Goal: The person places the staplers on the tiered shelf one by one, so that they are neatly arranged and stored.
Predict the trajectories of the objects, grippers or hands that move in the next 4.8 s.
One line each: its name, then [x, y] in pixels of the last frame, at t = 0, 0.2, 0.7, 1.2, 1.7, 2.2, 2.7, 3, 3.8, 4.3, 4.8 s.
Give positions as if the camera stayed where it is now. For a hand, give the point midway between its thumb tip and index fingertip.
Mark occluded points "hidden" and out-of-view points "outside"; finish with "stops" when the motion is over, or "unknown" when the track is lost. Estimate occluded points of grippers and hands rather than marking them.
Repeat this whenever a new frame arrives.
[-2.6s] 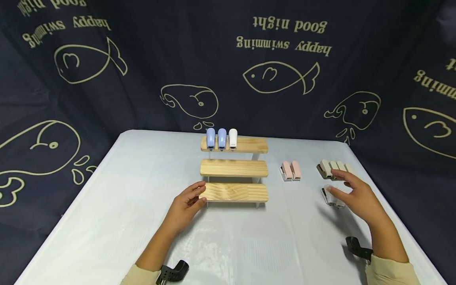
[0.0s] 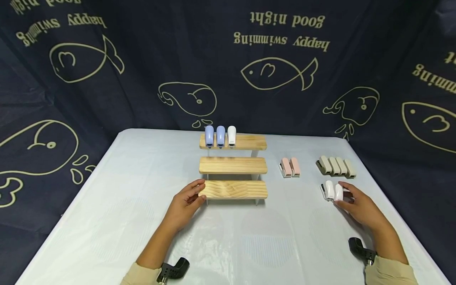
white mini stapler: [338, 192] [338, 192] [342, 188] [336, 183] [320, 177] [300, 163] [281, 150] [269, 144] [248, 137] [243, 136] [243, 136]
right hand: [339, 194] [339, 193] [343, 189] [338, 184] [321, 176] [301, 162] [282, 149] [270, 144] [247, 136] [242, 135] [241, 136]

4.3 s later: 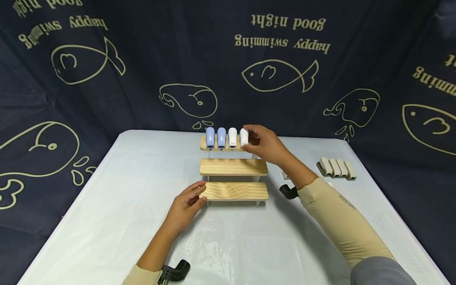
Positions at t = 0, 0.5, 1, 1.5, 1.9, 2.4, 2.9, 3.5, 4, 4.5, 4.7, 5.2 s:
white mini stapler: [330, 184] [330, 184] [330, 184] [330, 184] [330, 184] [330, 184] [331, 192] [330, 192] [328, 192] [317, 177] [308, 168] [283, 146]
right hand: [243, 137] [242, 137] [249, 139] [275, 158] [305, 173] [328, 184] [329, 191] [330, 192] [330, 192] [318, 177] [310, 169] [284, 147]

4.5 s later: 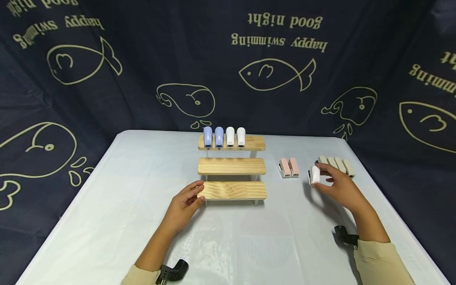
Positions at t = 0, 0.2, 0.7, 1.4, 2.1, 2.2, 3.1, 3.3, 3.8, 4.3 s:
white mini stapler: [314, 176] [306, 167] [281, 145] [256, 139] stops
right hand: [316, 176] [308, 167] [282, 145] [255, 138] [258, 136] [263, 137] [294, 159] [294, 161] [294, 165] [295, 166]

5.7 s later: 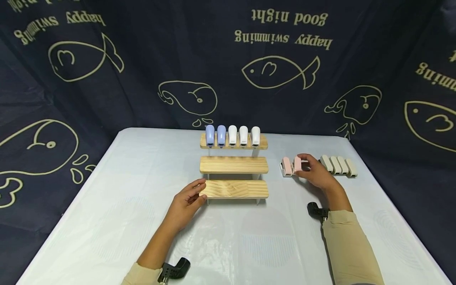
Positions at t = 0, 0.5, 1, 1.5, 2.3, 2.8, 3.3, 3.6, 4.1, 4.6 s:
pink mini stapler: [297, 165] [295, 161] [284, 159] [262, 160] [222, 163] [212, 165] [209, 162] stops
right hand: [298, 164] [297, 162] [285, 159] [263, 161] [222, 163] [212, 165] stops

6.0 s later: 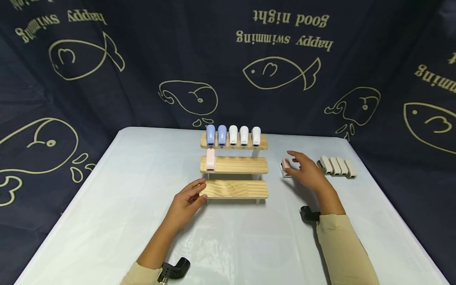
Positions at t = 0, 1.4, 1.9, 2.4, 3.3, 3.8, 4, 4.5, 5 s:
pink mini stapler: [286, 167] [284, 162] [283, 152] [254, 163] [224, 163] [222, 160] stops
right hand: [287, 160] [286, 161] [283, 153] [253, 163] [222, 165] stops

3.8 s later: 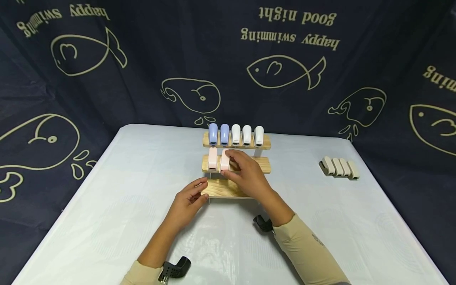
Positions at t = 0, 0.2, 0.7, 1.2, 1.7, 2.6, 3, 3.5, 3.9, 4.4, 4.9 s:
right hand: [224, 163] [224, 162] [223, 161] [223, 161] [223, 161] [223, 161] [228, 164] [280, 157] [331, 161] [353, 167] [352, 168]

